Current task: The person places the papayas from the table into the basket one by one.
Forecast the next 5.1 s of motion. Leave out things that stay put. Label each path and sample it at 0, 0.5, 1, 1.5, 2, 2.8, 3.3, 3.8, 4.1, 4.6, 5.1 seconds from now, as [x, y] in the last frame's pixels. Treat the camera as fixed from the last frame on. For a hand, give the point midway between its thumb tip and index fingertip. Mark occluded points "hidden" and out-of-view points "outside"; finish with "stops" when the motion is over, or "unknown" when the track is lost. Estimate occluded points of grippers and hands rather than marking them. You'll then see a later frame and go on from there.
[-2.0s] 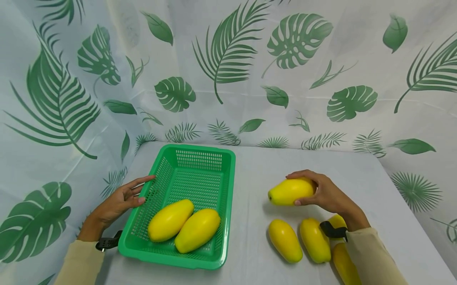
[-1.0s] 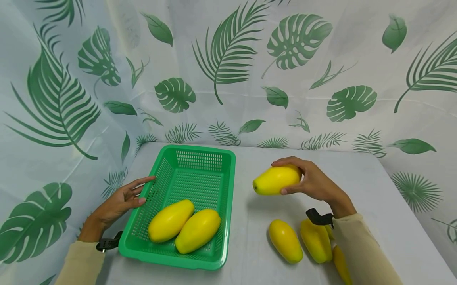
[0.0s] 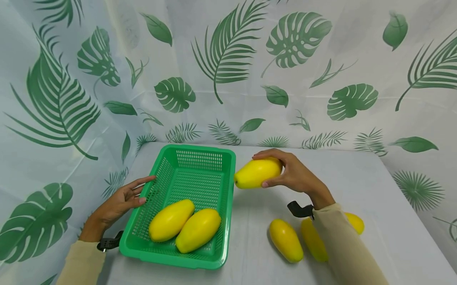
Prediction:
large yellow papaya: [258, 173] [247, 174] [234, 175] [227, 177] [219, 180] [211, 185] [207, 186] [197, 191] [190, 182] stops
right hand: [265, 171] [254, 171] [242, 174] [233, 176] [226, 180] [217, 185] [214, 189] [213, 192] [218, 189] [235, 183] [252, 179]

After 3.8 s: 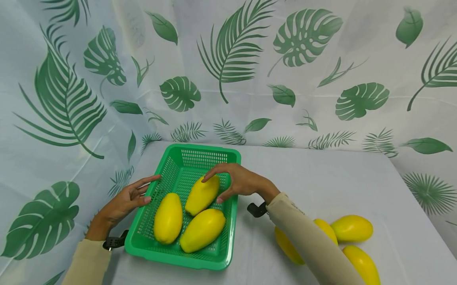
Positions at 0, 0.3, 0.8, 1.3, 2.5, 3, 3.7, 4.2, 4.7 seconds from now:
large yellow papaya: [203, 195] [211, 180] stops
small yellow-orange papaya: [289, 245] [289, 245] [289, 245] [289, 245] [289, 245] [289, 245] [289, 245] [283, 243] [277, 236]
right hand: [218, 192] [223, 190] [240, 183] [257, 180] [284, 201] [288, 208] [282, 221] [277, 228] [273, 223]

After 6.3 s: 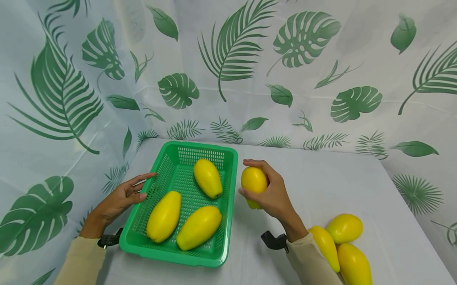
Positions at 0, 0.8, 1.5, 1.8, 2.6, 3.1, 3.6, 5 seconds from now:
small yellow-orange papaya: [254, 187] [237, 168] [230, 163] [226, 162] [221, 161] [218, 168] [209, 188] [209, 188]
right hand: [249, 176] [233, 158] [226, 154] [223, 153] [219, 154] [218, 155] [229, 153] [272, 180]

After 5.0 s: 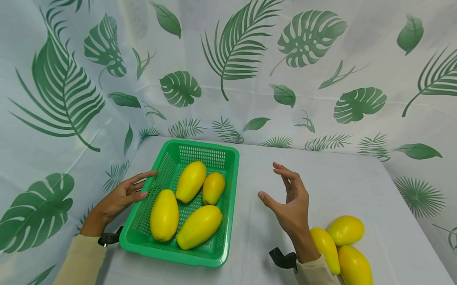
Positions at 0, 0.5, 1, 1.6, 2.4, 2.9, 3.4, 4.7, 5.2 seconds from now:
yellow papaya: [325, 249] [325, 249] [325, 249] [325, 249] [325, 249] [324, 250] [311, 251] [294, 233] [285, 217]
right hand: [274, 181] [281, 188] [294, 196] [310, 208] [325, 227] [320, 234] [309, 239] [294, 221] [286, 208]

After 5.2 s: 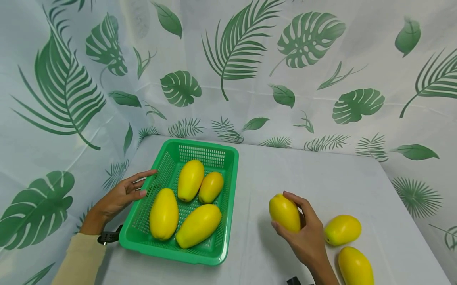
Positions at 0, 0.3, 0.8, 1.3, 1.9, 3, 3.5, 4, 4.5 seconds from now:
yellow papaya: [285, 215] [278, 202] [271, 188] [265, 177] [256, 167] [234, 154] [227, 152] [221, 153] [217, 154]
right hand: [285, 207] [278, 195] [272, 182] [265, 173] [256, 163] [234, 153] [227, 152] [220, 152] [216, 154]

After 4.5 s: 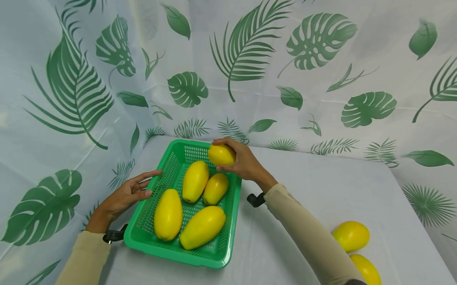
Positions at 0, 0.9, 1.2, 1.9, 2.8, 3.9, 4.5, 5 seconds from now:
yellow papaya: [222, 155] [217, 170] stops
right hand: [222, 156] [250, 157] [268, 166] [297, 186] [331, 210] [362, 243] [365, 256] [360, 260]

